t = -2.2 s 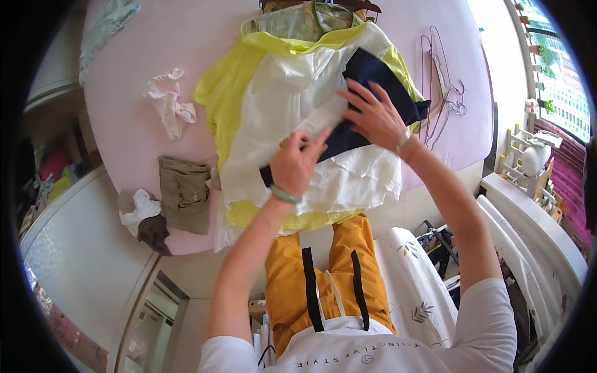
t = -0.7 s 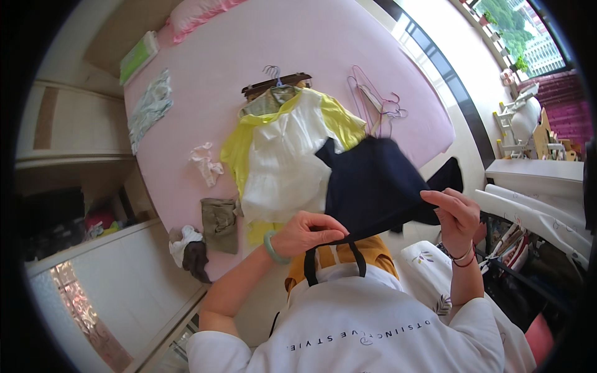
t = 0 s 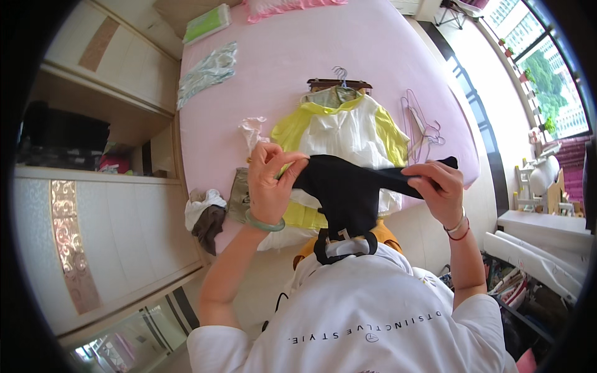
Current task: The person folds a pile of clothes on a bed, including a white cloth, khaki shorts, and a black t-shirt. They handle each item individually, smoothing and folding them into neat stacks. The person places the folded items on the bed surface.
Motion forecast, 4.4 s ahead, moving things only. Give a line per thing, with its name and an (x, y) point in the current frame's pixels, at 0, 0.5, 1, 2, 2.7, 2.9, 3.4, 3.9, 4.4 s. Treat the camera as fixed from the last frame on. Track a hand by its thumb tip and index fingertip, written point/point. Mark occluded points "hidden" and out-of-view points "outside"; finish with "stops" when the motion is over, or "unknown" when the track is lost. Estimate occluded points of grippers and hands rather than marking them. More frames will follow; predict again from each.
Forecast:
black t-shirt: (350, 188) (292, 162) (326, 194) (342, 188) (334, 166) (331, 182) (353, 191) (347, 207) (304, 189)
left hand: (299, 160)/(299, 156) (239, 152)/(246, 147) (407, 276)/(418, 251) (296, 146)/(303, 136) (321, 157)/(309, 167) (413, 201)/(400, 195) (344, 216)/(345, 193) (367, 246)/(369, 241) (230, 230)/(239, 227)
right hand: (409, 180)/(408, 171) (354, 192)/(348, 186) (338, 158)/(325, 154) (336, 182)/(326, 168) (377, 150)/(373, 141) (351, 198)/(345, 193) (324, 159)/(317, 156) (311, 177)/(306, 178) (373, 148)/(373, 151)

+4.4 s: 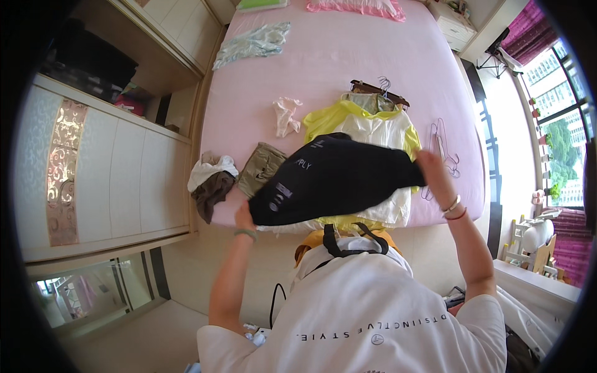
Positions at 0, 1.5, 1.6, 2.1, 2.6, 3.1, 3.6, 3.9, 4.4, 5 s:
black t-shirt: (336, 177) (282, 184) (288, 179) (345, 147) (362, 122) (356, 139) (376, 146) (356, 148) (292, 145) (258, 153)
left hand: (242, 198)/(251, 198) (251, 143)/(247, 165) (244, 141)/(233, 147) (284, 112)/(296, 93) (297, 63)/(311, 71) (310, 109)/(320, 89) (286, 87)/(296, 91) (313, 99)/(311, 105) (291, 83)/(291, 73) (233, 90)/(234, 81)
right hand: (414, 157)/(412, 160) (348, 151)/(347, 142) (360, 133)/(363, 125) (380, 120)/(387, 110) (437, 100)/(431, 96) (431, 94)/(431, 100) (430, 114)/(433, 116) (428, 126)/(429, 122) (344, 141)/(342, 134) (298, 158)/(292, 142)

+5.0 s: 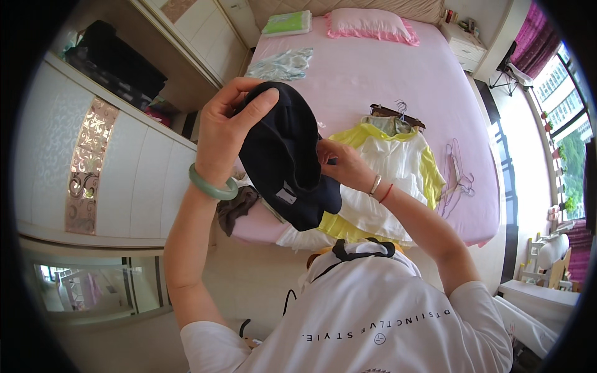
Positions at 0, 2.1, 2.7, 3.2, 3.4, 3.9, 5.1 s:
black t-shirt: (285, 157) (351, 161) (350, 135) (349, 123) (341, 132) (346, 175) (325, 157)
left hand: (270, 97)/(270, 90) (314, 173)/(315, 173) (290, 107)/(288, 102) (279, 101)/(282, 97) (264, 97)/(274, 84) (342, 124)/(357, 105) (283, 122)/(279, 107)
right hand: (319, 168)/(313, 153) (409, 195)/(409, 193) (412, 108)/(412, 105) (425, 115)/(424, 101) (433, 165)/(430, 142) (361, 140)/(364, 125) (388, 184)/(383, 185)

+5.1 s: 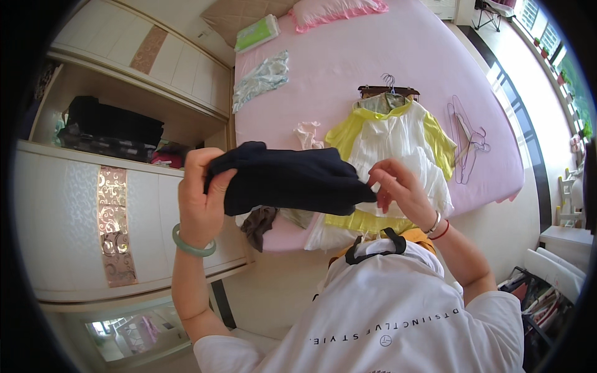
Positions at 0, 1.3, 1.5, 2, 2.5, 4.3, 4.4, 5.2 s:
black t-shirt: (289, 179) (296, 185) (287, 188) (278, 202) (277, 212) (294, 251) (294, 252) (281, 247)
left hand: (232, 167)/(223, 156) (225, 193)/(217, 182) (228, 194)/(220, 181) (230, 204)/(220, 190) (231, 209)/(220, 193) (229, 271)/(223, 266) (231, 270)/(225, 266) (218, 265)/(219, 252)
right hand: (373, 180)/(370, 180) (418, 151)/(415, 142) (391, 166)/(390, 153) (319, 208)/(312, 179) (296, 227)/(293, 205) (327, 231)/(315, 217) (325, 232)/(311, 217) (318, 236)/(303, 214)

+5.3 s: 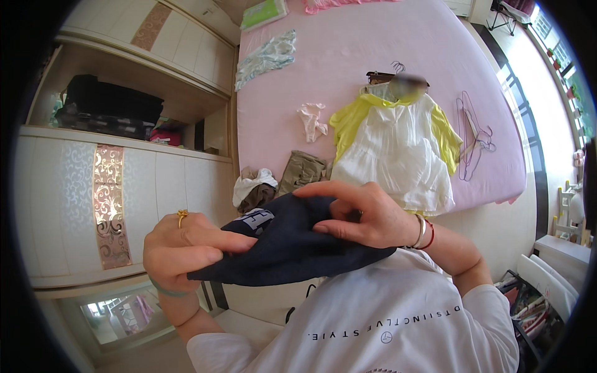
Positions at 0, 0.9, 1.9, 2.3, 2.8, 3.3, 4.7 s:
black t-shirt: (285, 242) (268, 207) (282, 183) (297, 177) (278, 195) (279, 164) (371, 238)
left hand: (216, 266)/(214, 251) (210, 211)/(192, 192) (222, 181)/(209, 166) (247, 184)/(236, 170) (216, 204)/(200, 187) (188, 172)/(174, 160) (365, 292)/(368, 282)
right hand: (324, 230)/(304, 198) (344, 191)/(334, 185) (353, 174)/(352, 146) (374, 174)/(365, 134) (362, 198)/(361, 173) (403, 130)/(405, 117) (445, 192)/(445, 192)

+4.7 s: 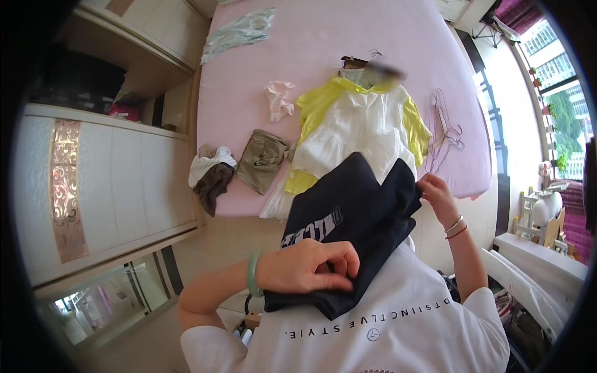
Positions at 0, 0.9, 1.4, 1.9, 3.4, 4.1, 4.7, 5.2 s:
black t-shirt: (345, 226) (361, 247) (356, 239) (347, 243) (338, 232) (329, 238) (334, 212) (331, 224)
left hand: (348, 286)/(351, 274) (353, 298)/(372, 225) (354, 303)/(385, 258) (355, 307)/(385, 269) (354, 258)/(381, 229) (355, 248)/(371, 227) (292, 215)/(306, 213) (307, 266)/(296, 235)
right hand: (418, 182)/(418, 182) (436, 170)/(433, 170) (448, 161)/(445, 156) (326, 184)/(323, 181) (424, 223)/(420, 217) (351, 210)/(351, 205) (378, 196)/(374, 189) (390, 225)/(370, 208)

